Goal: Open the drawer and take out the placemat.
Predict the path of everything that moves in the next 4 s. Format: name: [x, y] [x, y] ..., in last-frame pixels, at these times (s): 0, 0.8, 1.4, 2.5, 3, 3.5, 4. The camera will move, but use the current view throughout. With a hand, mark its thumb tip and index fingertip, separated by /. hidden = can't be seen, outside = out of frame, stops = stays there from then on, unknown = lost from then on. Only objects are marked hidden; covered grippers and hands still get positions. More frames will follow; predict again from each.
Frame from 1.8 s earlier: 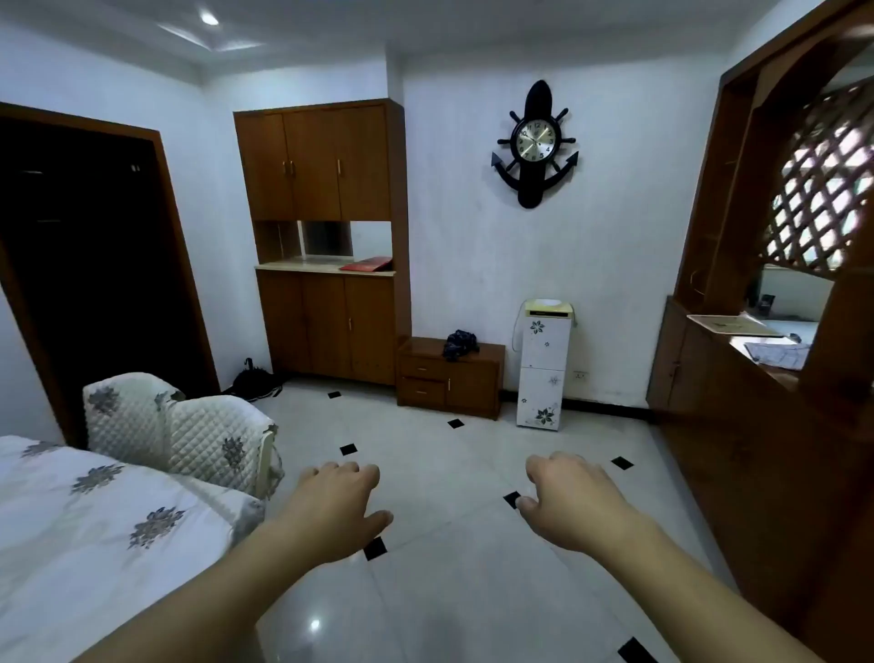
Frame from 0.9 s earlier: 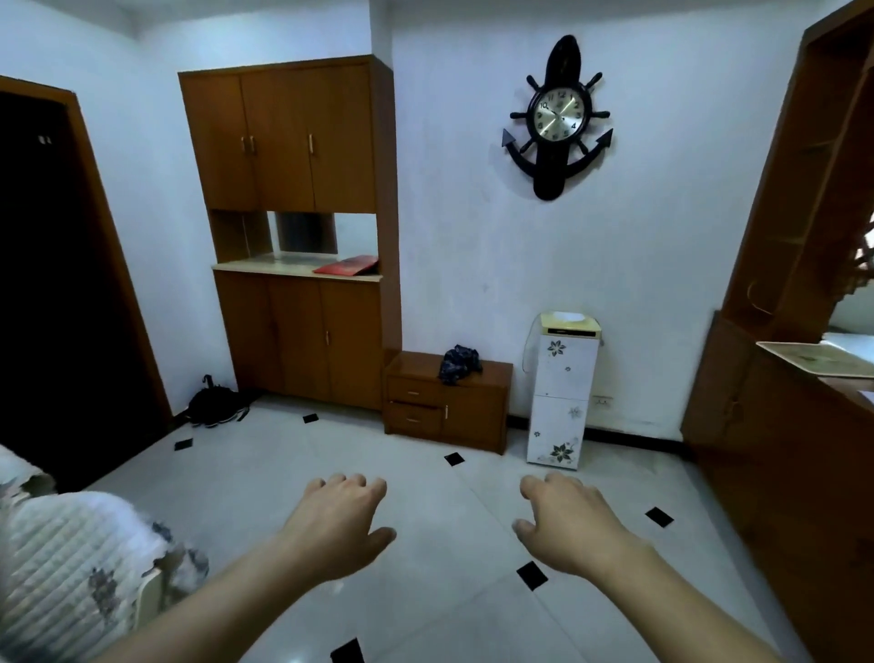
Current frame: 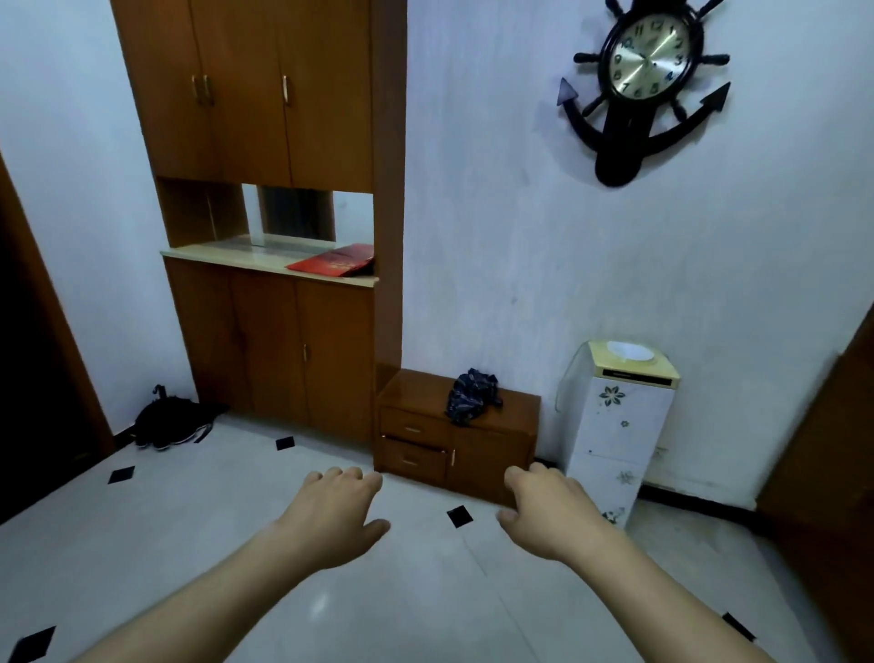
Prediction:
wooden drawer with brass handle: [412, 461] [412, 461] [412, 461] [410, 446] [409, 448] [404, 450] [414, 439]
left hand: [392, 518]/[376, 487] [398, 357]/[390, 350] [388, 348]/[384, 345] [394, 442]/[395, 433] [389, 452]/[389, 446] [381, 463]/[378, 461] [389, 467]/[378, 466]
right hand: [497, 505]/[511, 494] [442, 349]/[448, 347] [417, 346]/[421, 347] [416, 446]/[423, 440] [412, 458]/[420, 453] [405, 471]/[413, 475] [410, 468]/[413, 472]

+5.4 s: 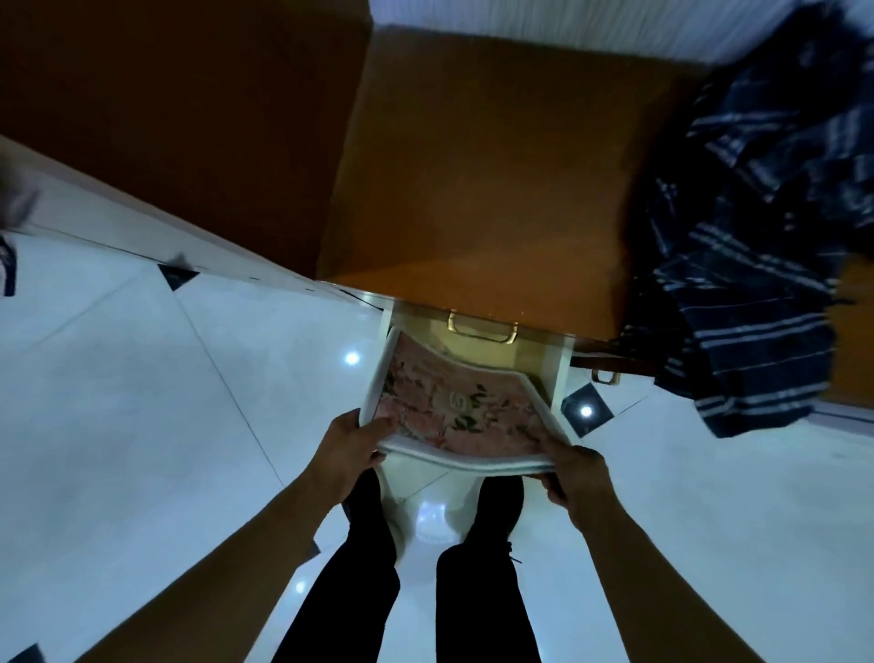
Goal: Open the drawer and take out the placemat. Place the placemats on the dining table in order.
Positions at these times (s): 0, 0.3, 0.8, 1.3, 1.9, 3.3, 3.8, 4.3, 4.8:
left hand: [392, 422]/[391, 427] [345, 541]/[345, 535] unknown
right hand: [536, 438]/[542, 461] [579, 515]/[605, 542] outside unknown

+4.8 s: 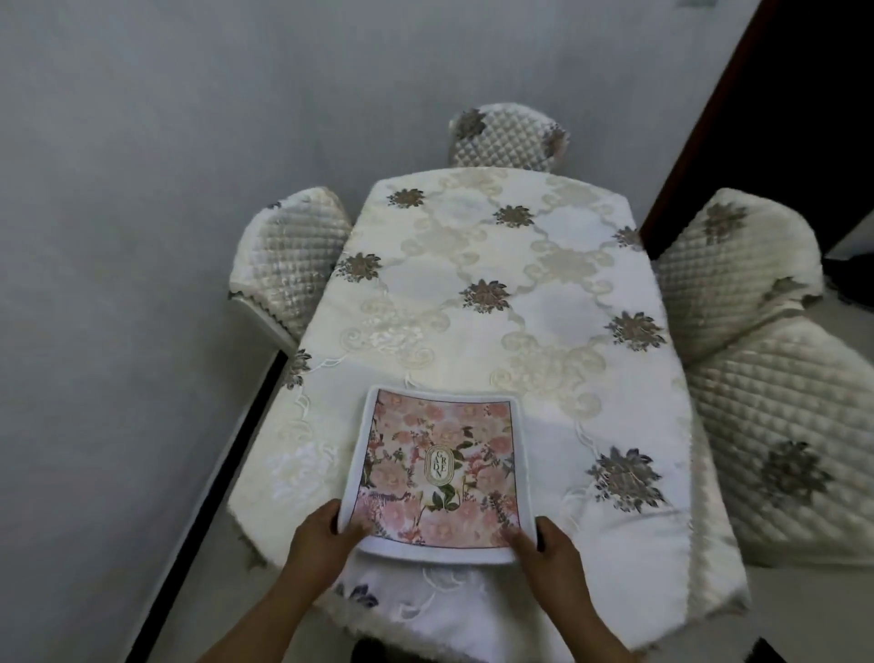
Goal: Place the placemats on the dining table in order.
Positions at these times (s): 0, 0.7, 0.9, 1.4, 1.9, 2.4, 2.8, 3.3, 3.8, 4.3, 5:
pink rose placemat: [440, 468] [419, 490] [420, 490] [428, 483] [604, 507] outside outside outside outside outside [709, 161]
left hand: [368, 522]/[362, 520] [333, 543]/[328, 533] [331, 549]/[326, 529] [332, 516]/[324, 522] [478, 533]/[470, 542] outside outside outside outside outside [749, 203]/[770, 205]
right hand: [510, 531]/[533, 555] [482, 580]/[496, 583] [479, 579]/[497, 584] [518, 569]/[523, 596] [727, 656]/outside outside outside outside outside outside [742, 146]/[757, 144]

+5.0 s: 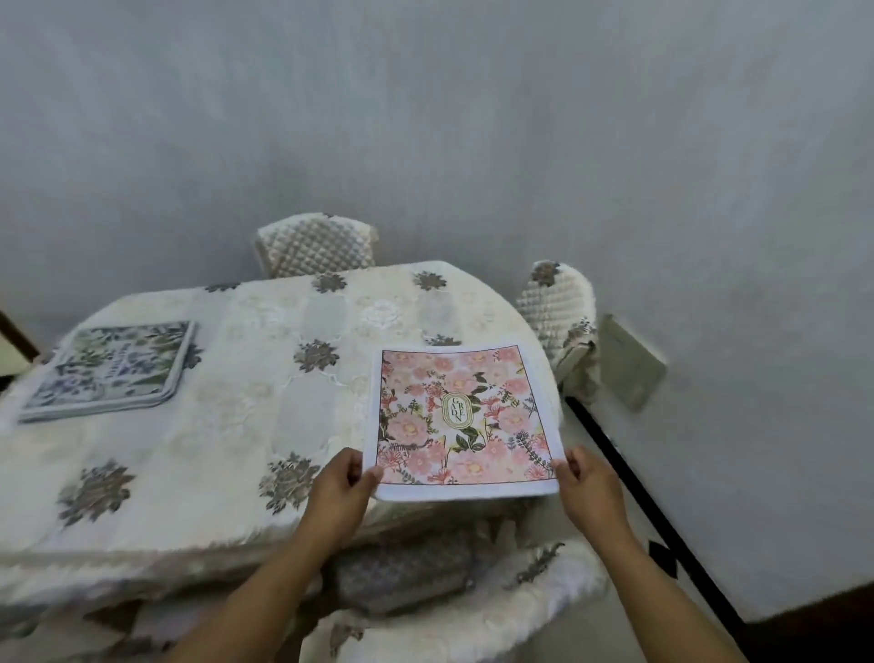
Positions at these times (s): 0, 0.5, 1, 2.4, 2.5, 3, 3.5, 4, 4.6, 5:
pink rose placemat: [459, 414] [416, 398] [414, 414] stops
left hand: [378, 468]/[356, 481] [361, 445]/[353, 453] [377, 464]/[358, 463] [402, 384]/[393, 371] [401, 383]/[390, 369] [386, 412]/[364, 395] [397, 442]/[381, 433] [331, 477]/[309, 456] outside unknown
right hand: [559, 466]/[568, 481] [491, 416]/[500, 424] [484, 435]/[492, 432] [405, 380]/[401, 364] [405, 382]/[401, 365] [439, 398]/[443, 378] [457, 427]/[460, 419] [444, 433]/[445, 418] outside/[309, 630] outside

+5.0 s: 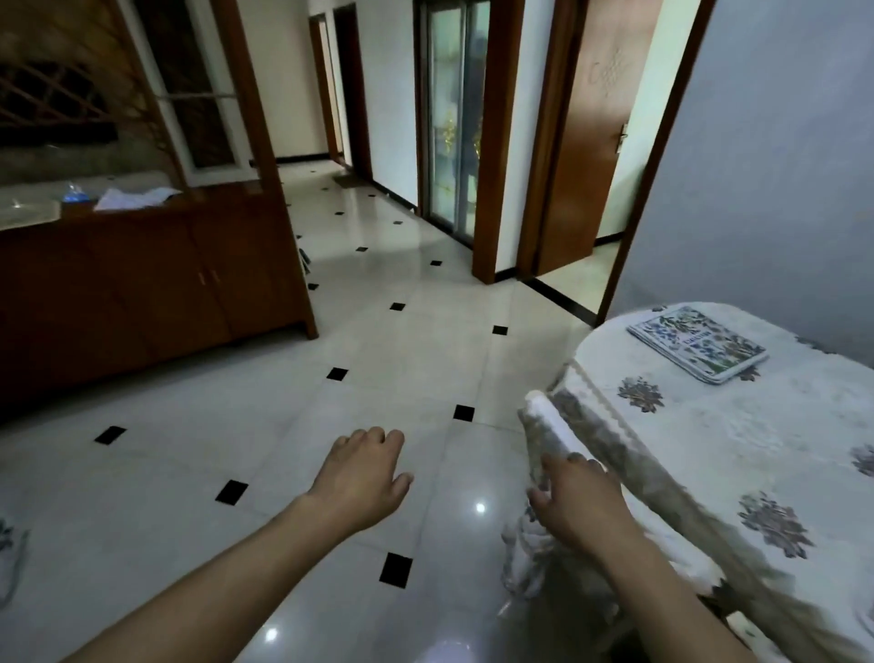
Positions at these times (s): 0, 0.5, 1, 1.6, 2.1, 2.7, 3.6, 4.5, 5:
wildflower placemat printed BEAUTIFUL: [696, 342] [696, 342] [696, 342] [696, 342] [696, 342] [696, 342] [690, 343] [699, 308] [652, 289]
left hand: [412, 467]/[398, 444] [345, 388]/[336, 375] [369, 300]/[359, 293] [461, 244]/[459, 240] [575, 241]/[579, 239] [661, 253]/[669, 255] [689, 310]/[704, 310] [710, 284]/[710, 282] [680, 272]/[680, 271]
right hand: [531, 483]/[543, 468] [433, 401]/[450, 389] [423, 307]/[433, 305] [495, 256]/[508, 257] [593, 257]/[607, 262] [664, 277]/[674, 286] [672, 328]/[668, 341] [657, 299]/[650, 290] [601, 277]/[597, 273]

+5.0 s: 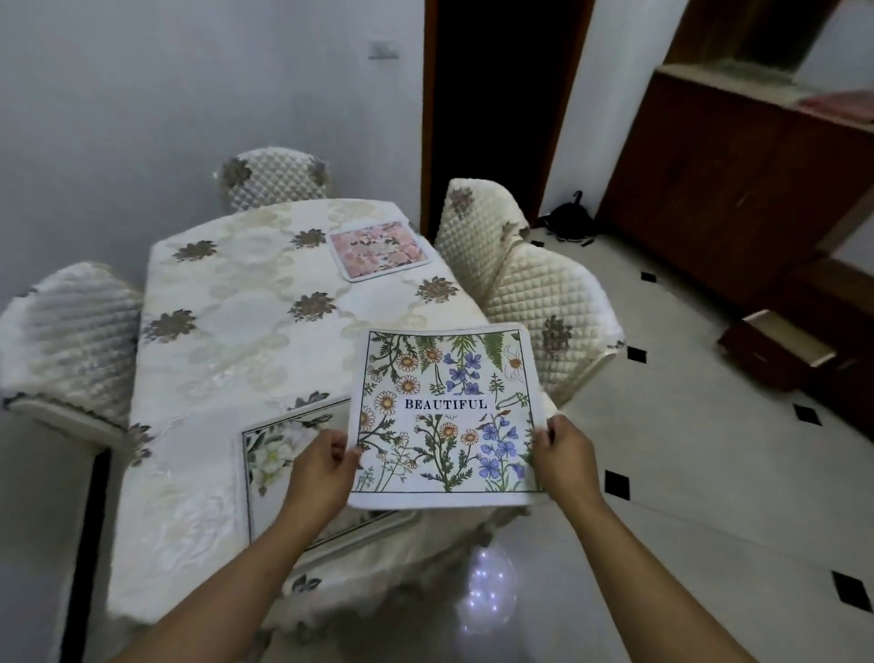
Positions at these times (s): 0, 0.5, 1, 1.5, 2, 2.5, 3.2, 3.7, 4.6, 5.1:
wildflower placemat printed BEAUTIFUL: [445, 409] [711, 384] [740, 315] [685, 242] [577, 215] [474, 275] [440, 334] stops
left hand: [357, 446]/[354, 450] [623, 406]/[620, 410] [660, 330]/[657, 330] [630, 255]/[628, 256] [575, 246]/[579, 248] [506, 311]/[506, 315] [484, 356]/[486, 358] [468, 328]/[449, 337] [414, 341]/[391, 357] [479, 340]/[464, 361]
right hand: [542, 429]/[545, 445] [827, 422]/[838, 440] [836, 349]/[847, 362] [756, 259]/[762, 269] [614, 200]/[621, 206] [486, 235]/[495, 234] [438, 293]/[440, 295] [467, 323]/[444, 327] [410, 334]/[382, 339] [462, 309]/[432, 304]

